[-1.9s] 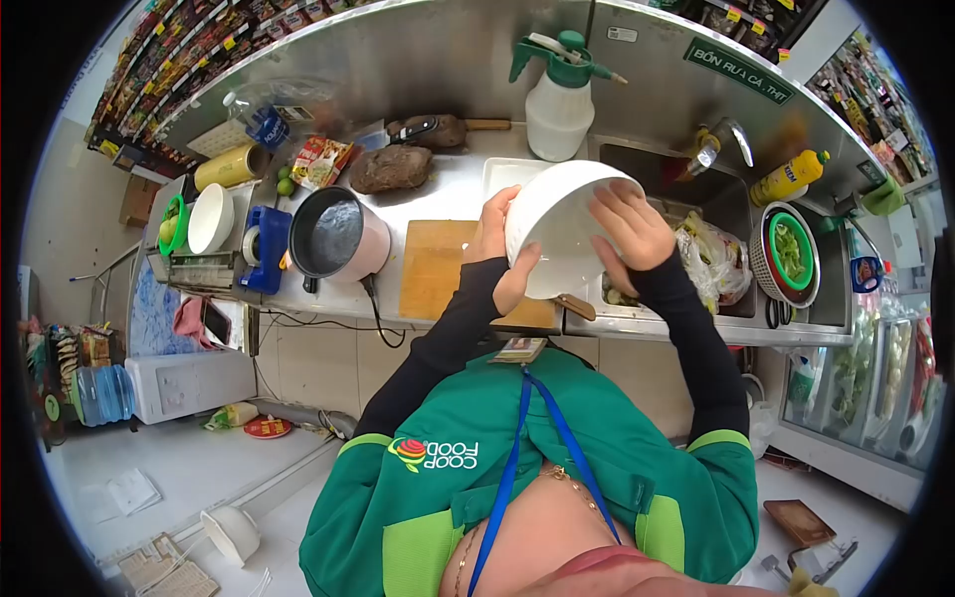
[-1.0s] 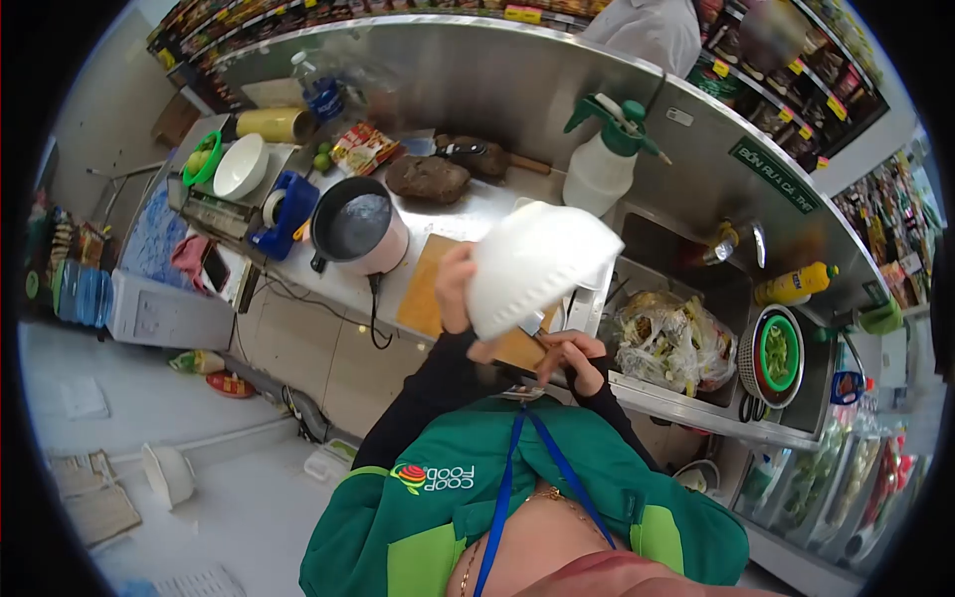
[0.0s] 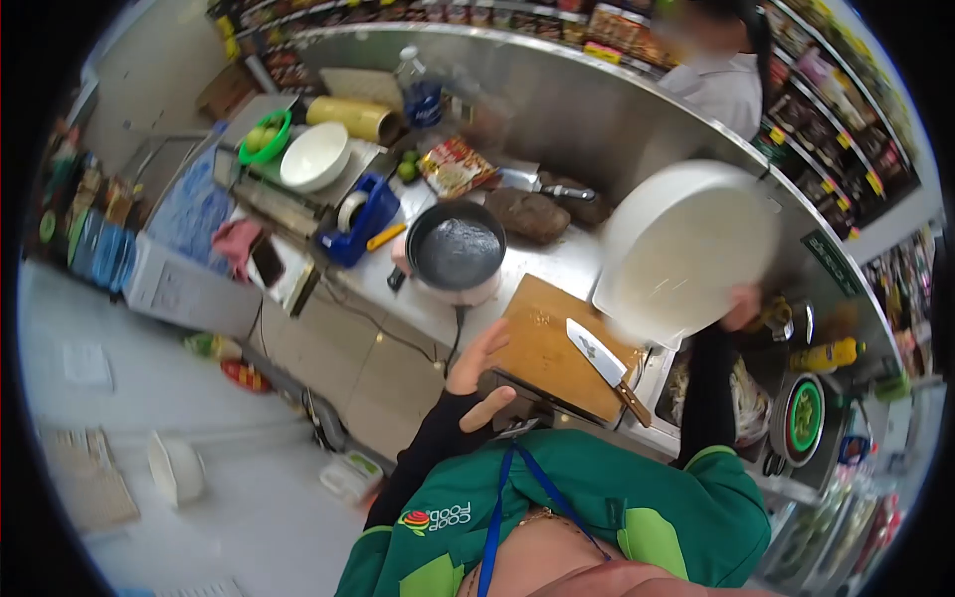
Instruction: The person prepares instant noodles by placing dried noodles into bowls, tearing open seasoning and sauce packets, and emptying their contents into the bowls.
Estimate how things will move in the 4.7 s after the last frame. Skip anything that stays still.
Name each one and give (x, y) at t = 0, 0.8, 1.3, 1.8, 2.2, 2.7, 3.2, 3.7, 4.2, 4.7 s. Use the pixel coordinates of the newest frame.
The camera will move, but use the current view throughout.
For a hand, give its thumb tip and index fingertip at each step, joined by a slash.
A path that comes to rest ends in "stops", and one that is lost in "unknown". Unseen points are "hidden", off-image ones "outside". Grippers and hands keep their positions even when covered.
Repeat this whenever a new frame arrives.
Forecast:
white bowl with embossed rim: (686, 251) hidden hidden hidden hidden (608, 187) (591, 194) (625, 288) (501, 174) (330, 154)
white bowl with orange pattern: (315, 155) (315, 155) (315, 155) (315, 155) (315, 155) (315, 155) (315, 155) (315, 156) (291, 151) (250, 328)
left hand: (513, 389)/(497, 324) (308, 272)/(305, 257) (280, 251)/(270, 235) (334, 214)/(332, 186) (327, 260)/(326, 233) (308, 325)/(304, 315) (322, 264)/(331, 258) (317, 167)/(340, 171) (307, 180)/(319, 170) (269, 371)/(278, 354)

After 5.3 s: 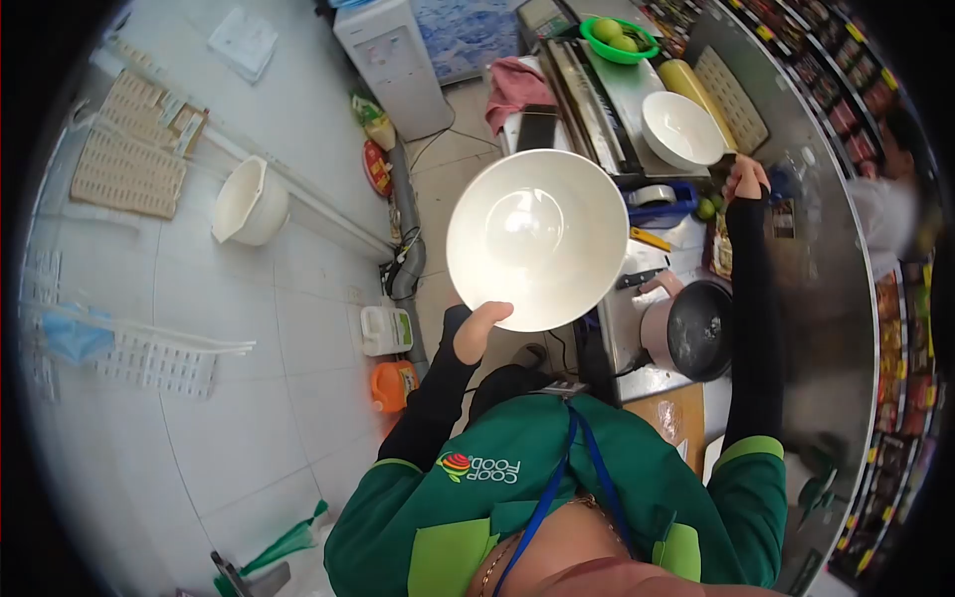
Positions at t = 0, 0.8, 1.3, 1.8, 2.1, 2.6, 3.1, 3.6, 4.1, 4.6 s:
white bowl with orange pattern: (537, 239) (802, 459) (788, 536) (773, 469) (673, 275) (580, 292) (661, 452) (668, 442) (679, 441) (679, 441)
left hand: (499, 310)/(513, 295) (764, 431)/(805, 386) (770, 507)/(807, 471) (747, 425)/(769, 396) (624, 260)/(648, 272) (544, 267)/(558, 275) (654, 426)/(651, 423) (655, 430)/(666, 405) (633, 431)/(632, 415) (619, 428)/(614, 417)
right hand: (739, 155)/(739, 161) (748, 429)/(742, 415) (758, 494)/(772, 483) (705, 519)/(697, 510) (681, 478)/(680, 467) (668, 460)/(663, 450) (678, 472)/(664, 469) (689, 459)/(678, 453) (726, 436)/(725, 435) (750, 290)/(765, 286)

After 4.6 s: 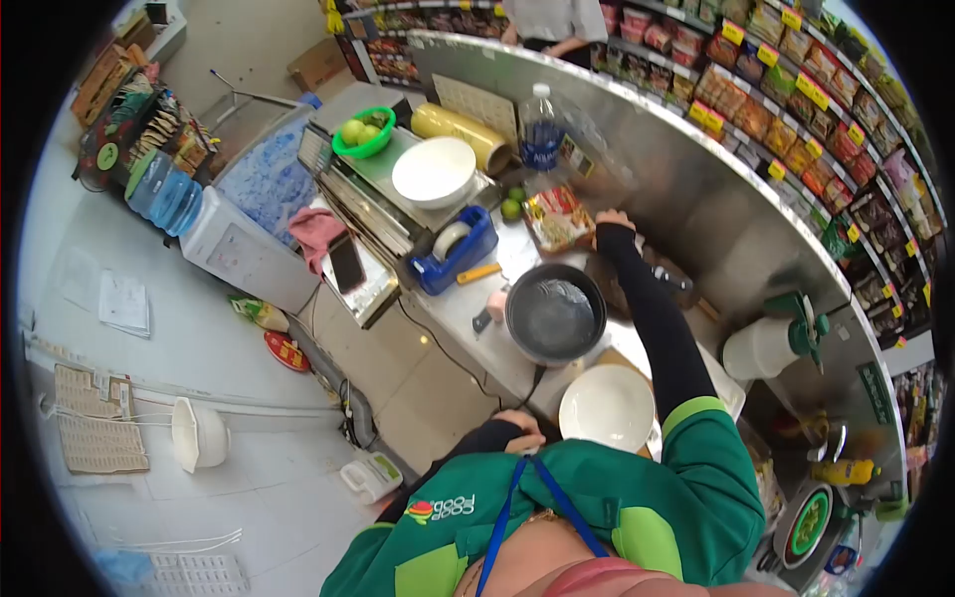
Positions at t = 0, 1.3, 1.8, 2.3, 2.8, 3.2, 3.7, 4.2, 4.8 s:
red and gold instant noodle packet: (558, 218) (667, 422) (682, 366) (702, 335) (697, 325) (688, 319) (678, 317) (669, 298) (666, 308)
left hand: (543, 442)/(538, 434) (678, 402)/(680, 395) (688, 355)/(690, 347) (703, 339)/(703, 335) (705, 318)/(707, 313) (698, 314)/(697, 309) (694, 319)/(694, 316) (678, 284)/(679, 276) (690, 289)/(690, 289)
right hand: (588, 239)/(600, 224) (708, 405)/(711, 406) (705, 360)/(706, 358) (721, 334)/(726, 340) (724, 317)/(723, 329) (714, 324)/(718, 325) (712, 307)/(709, 328) (734, 333)/(737, 329) (662, 477)/(677, 465)

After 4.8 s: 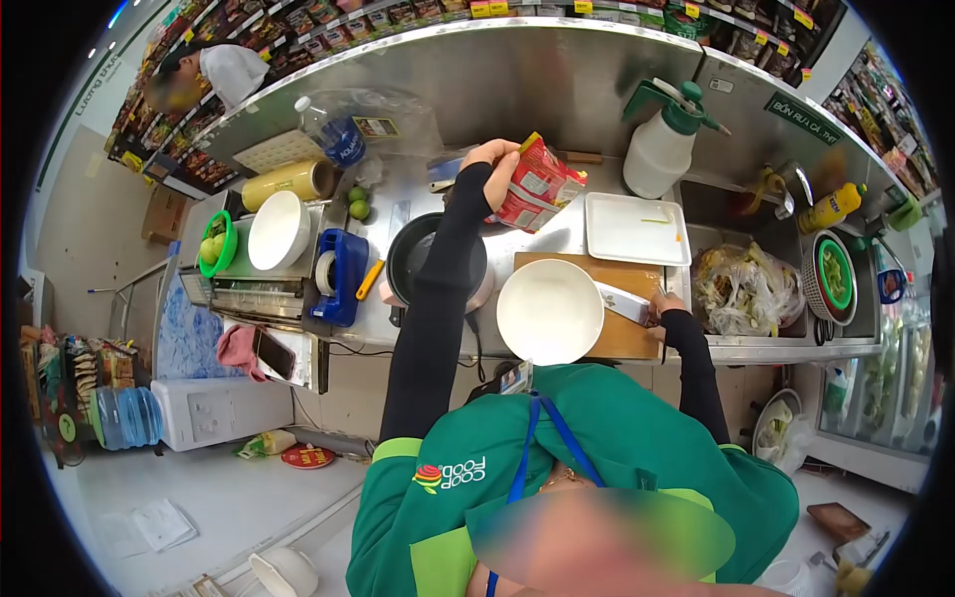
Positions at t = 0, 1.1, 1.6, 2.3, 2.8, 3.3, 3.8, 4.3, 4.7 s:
red and gold instant noodle packet: (536, 185) (584, 195) (580, 194) (580, 193) (584, 165) (587, 150) (578, 149) (605, 160) (603, 195)
left hand: (515, 154)/(519, 154) (552, 201)/(562, 183) (510, 164)/(515, 160) (517, 148)/(519, 154) (551, 202)/(541, 192) (518, 193)/(526, 179) (509, 190)/(514, 176) (534, 212)/(526, 188) (597, 156)/(596, 145)
right hand: (650, 330)/(656, 309) (625, 215)/(626, 179) (627, 211)/(627, 176) (629, 206)/(628, 167) (630, 183)/(636, 155) (629, 183)/(639, 164) (670, 104)/(666, 81) (666, 106)/(661, 111) (618, 142)/(618, 141)

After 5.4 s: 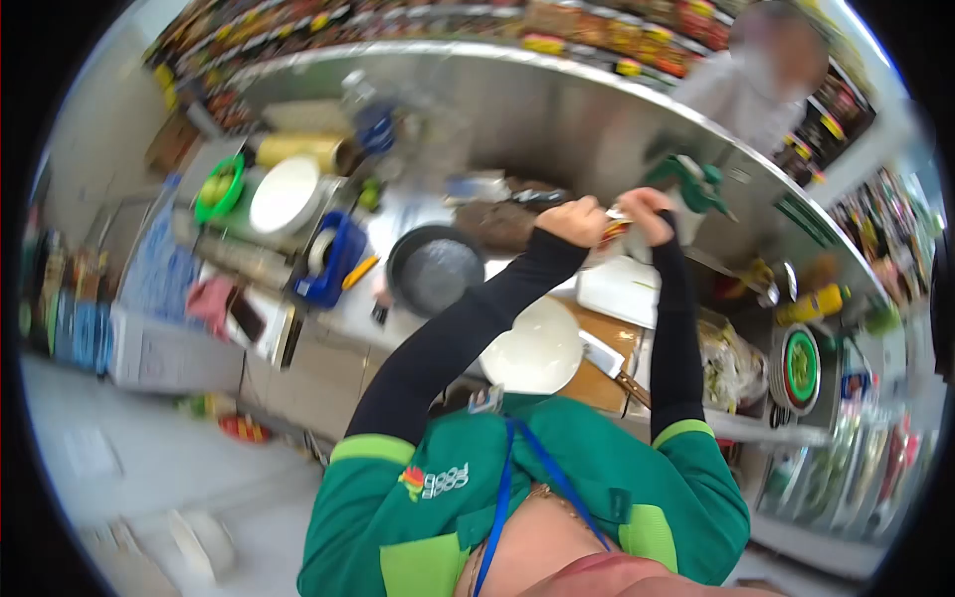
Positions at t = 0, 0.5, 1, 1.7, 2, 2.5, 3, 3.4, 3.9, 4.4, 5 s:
red and gold instant noodle packet: (609, 234) (332, 376) (337, 404) (311, 455) (317, 498) (290, 453) (301, 421) (326, 439) (361, 451) (344, 441) (350, 440)
yellow-handled knife: (372, 261) (372, 261) (372, 261) (372, 261) (371, 274) (291, 326) (306, 374) (337, 401) (372, 408) (347, 402) (346, 406)
left hand: (602, 222)/(593, 226) (248, 398)/(255, 384) (303, 419)/(302, 418) (296, 482)/(294, 480) (313, 526)/(312, 524) (277, 477)/(278, 477) (278, 419)/(272, 401) (296, 435)/(298, 428) (331, 445)/(330, 450) (327, 437)/(306, 398) (337, 445)/(339, 424)
right hand: (628, 197)/(622, 201) (568, 285)/(573, 282) (622, 393)/(635, 384) (359, 272)/(359, 265) (368, 283)/(370, 284) (300, 326)/(293, 322) (333, 366)/(322, 348) (365, 392)/(355, 384) (397, 397)/(388, 392) (369, 410)/(356, 406) (374, 415)/(363, 411)

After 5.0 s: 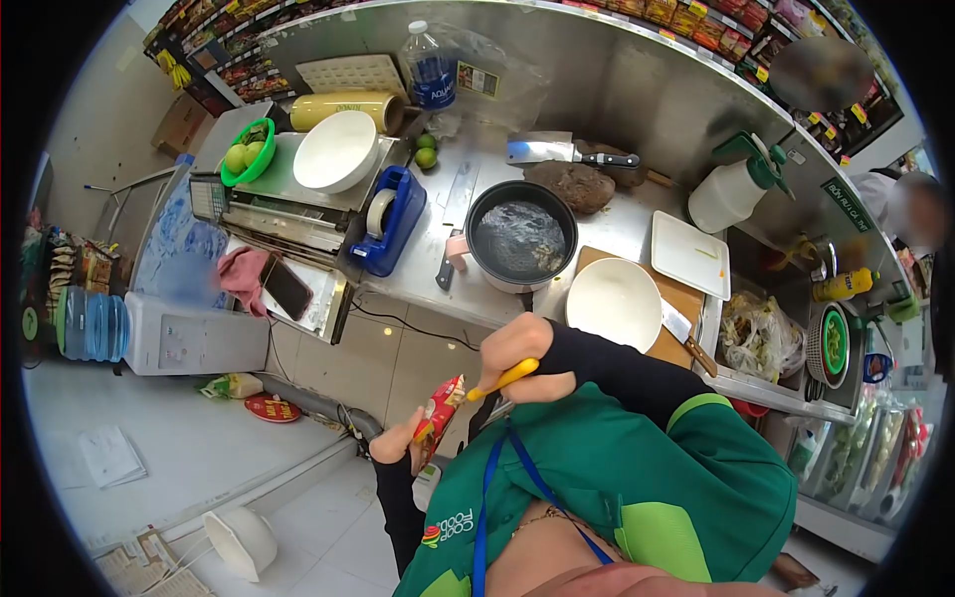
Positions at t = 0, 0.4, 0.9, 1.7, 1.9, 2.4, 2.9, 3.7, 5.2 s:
red and gold instant noodle packet: (436, 421) (454, 405) (448, 398) (462, 420) (458, 416) (456, 407) (531, 401) (715, 277) (692, 287)
yellow-handled knife: (486, 388) (505, 381) (608, 239) (642, 254) (668, 217) (619, 214) (622, 208) (667, 209) (667, 209)
left hand: (418, 428)/(423, 405) (428, 421)/(439, 405) (427, 407)/(434, 394) (452, 420)/(451, 413) (440, 415)/(435, 409) (432, 411)/(426, 403) (488, 401)/(489, 391) (712, 267)/(707, 254) (694, 293)/(697, 281)
right hand: (511, 394)/(497, 390) (521, 388)/(506, 385) (625, 253)/(628, 241) (679, 256)/(674, 246) (693, 232)/(688, 225) (607, 227)/(607, 219) (612, 220)/(609, 213) (714, 284)/(721, 257) (726, 266)/(722, 257)

